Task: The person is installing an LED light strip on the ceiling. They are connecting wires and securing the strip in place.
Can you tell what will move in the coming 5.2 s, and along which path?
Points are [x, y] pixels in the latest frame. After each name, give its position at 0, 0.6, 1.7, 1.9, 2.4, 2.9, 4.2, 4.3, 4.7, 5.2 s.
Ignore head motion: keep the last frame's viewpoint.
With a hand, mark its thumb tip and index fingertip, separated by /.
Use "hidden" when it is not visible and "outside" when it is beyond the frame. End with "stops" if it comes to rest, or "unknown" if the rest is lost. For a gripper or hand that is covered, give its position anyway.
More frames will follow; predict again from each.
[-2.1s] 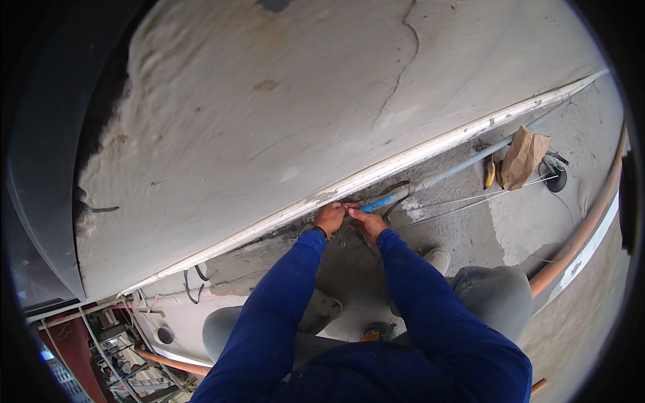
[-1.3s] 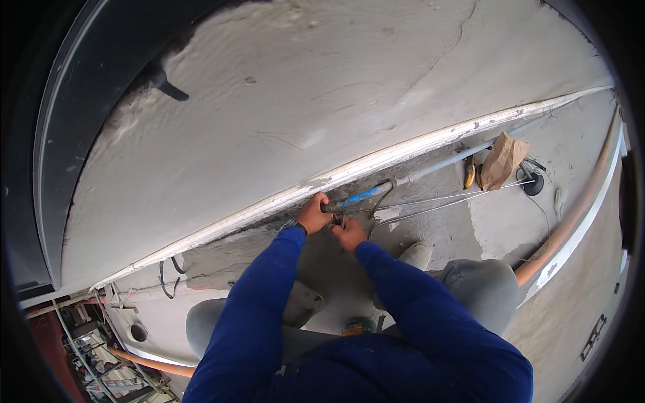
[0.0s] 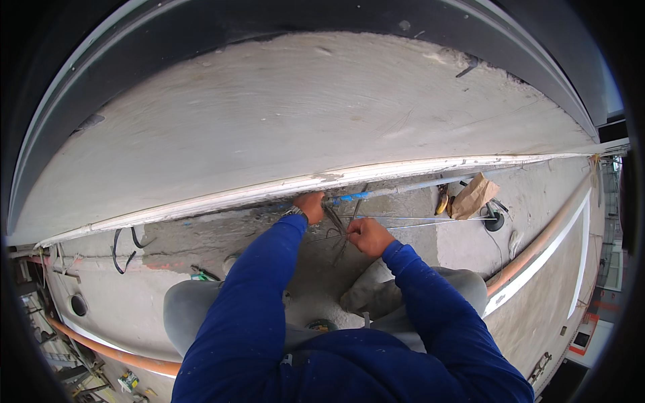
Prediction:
black rubber strip: [336, 217] [331, 207] [339, 219] [342, 218] [333, 214] [334, 216] [331, 199] [332, 199] [336, 197] [337, 194]
left hand: [318, 209]/[320, 196] [319, 208]/[318, 199] [317, 204]/[320, 196] [316, 203]/[319, 194] [318, 203]/[320, 195] [317, 207]/[319, 195] [327, 207]/[321, 198] [328, 205]/[321, 198] [328, 203]/[321, 200] [326, 195]/[320, 201]
right hand: [350, 234]/[352, 236] [326, 216]/[333, 232] [344, 255]/[350, 254] [351, 250]/[355, 248] [322, 233]/[333, 245] [322, 235]/[337, 248] [349, 183]/[352, 204] [356, 180]/[357, 201] [359, 178]/[364, 198] [351, 196]/[362, 204]

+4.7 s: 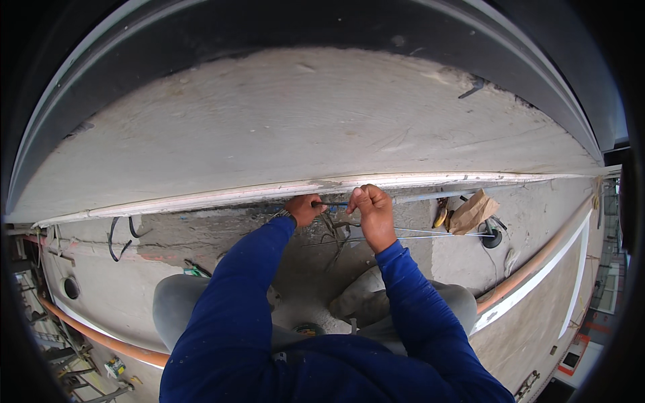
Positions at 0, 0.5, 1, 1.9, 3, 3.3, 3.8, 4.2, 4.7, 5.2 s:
black rubber strip: [333, 204] [334, 201] [339, 204] [325, 211] [313, 220] [316, 225] [325, 218] [325, 216] [330, 222] [330, 221]
left hand: [325, 208]/[318, 205] [323, 201]/[318, 206] [320, 200]/[316, 202] [311, 207]/[307, 209] [310, 205]/[305, 210] [313, 203]/[308, 207] [318, 210]/[317, 203] [321, 216]/[323, 201] [317, 209]/[319, 204] [316, 208]/[318, 199]
right hand: [356, 188]/[359, 208] [347, 204]/[358, 213] [356, 202]/[361, 210] [340, 216]/[338, 202] [317, 221]/[316, 219] [313, 236]/[314, 232] [329, 229]/[330, 232] [326, 226]/[330, 234] [334, 231]/[333, 244] [330, 236]/[339, 250]

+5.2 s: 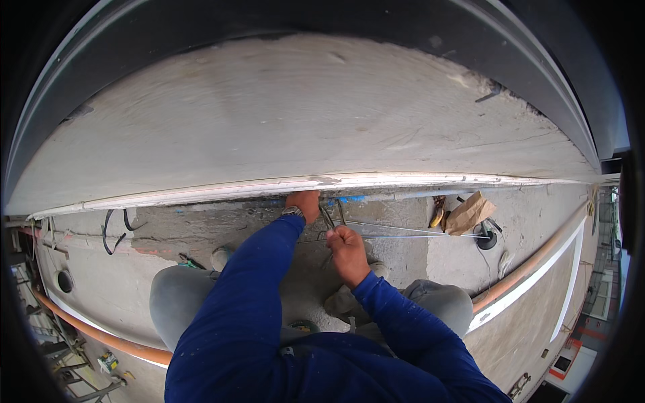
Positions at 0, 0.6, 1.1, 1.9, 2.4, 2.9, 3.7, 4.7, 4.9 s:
left hand: [313, 204]/[316, 195] [312, 203]/[315, 195] [298, 212]/[298, 192] [258, 245]/[258, 206] [252, 247]/[257, 209] [244, 231]/[247, 201] [259, 229]/[260, 199] [262, 234]/[262, 204] [263, 234]/[262, 204]
right hand: [328, 232]/[336, 247] [329, 232]/[336, 248] [339, 205]/[340, 216] [350, 199]/[348, 203] [353, 196]/[349, 197] stops

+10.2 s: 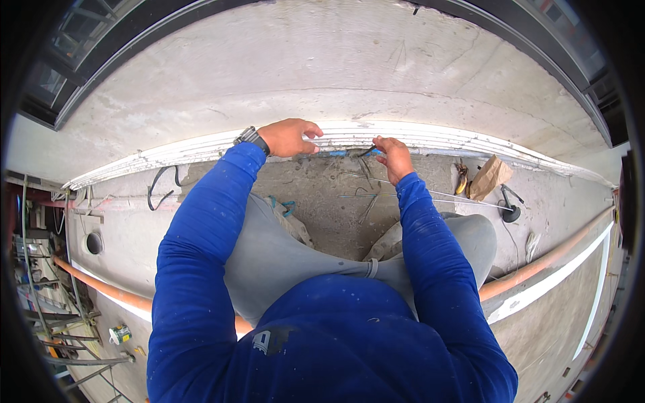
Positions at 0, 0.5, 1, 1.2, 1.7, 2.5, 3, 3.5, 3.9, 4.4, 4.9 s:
black rubber strip: [367, 151] [367, 151] [367, 151] [368, 151] [367, 151] [368, 152] [368, 152] [366, 153] [366, 153] [366, 165] [366, 165]
right hand: [379, 138]/[375, 141] [379, 138]/[375, 140] [379, 138]/[375, 141] [379, 138]/[375, 141] [377, 139]/[374, 143] [377, 139]/[374, 143] [376, 139]/[373, 143] [377, 140]/[374, 144] [374, 142]/[376, 151] [377, 153]/[386, 149] [386, 131]/[389, 134]

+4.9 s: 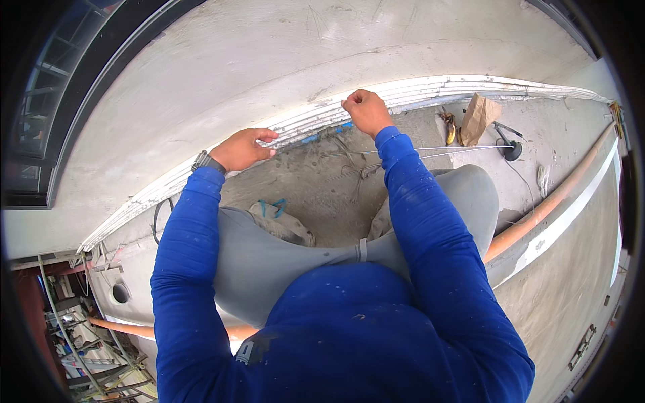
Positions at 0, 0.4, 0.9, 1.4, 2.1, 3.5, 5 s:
left hand: [272, 154]/[275, 137] [273, 160]/[276, 143] [283, 155]/[284, 140] [281, 155]/[281, 141] [282, 159]/[285, 142] [273, 178]/[284, 152] [274, 176]/[286, 149]
right hand: [343, 103]/[350, 106] [352, 82]/[356, 74] [379, 102]/[382, 95] [377, 108]/[380, 102] [372, 119]/[375, 113] [340, 137]/[337, 129] [342, 172]/[345, 166]

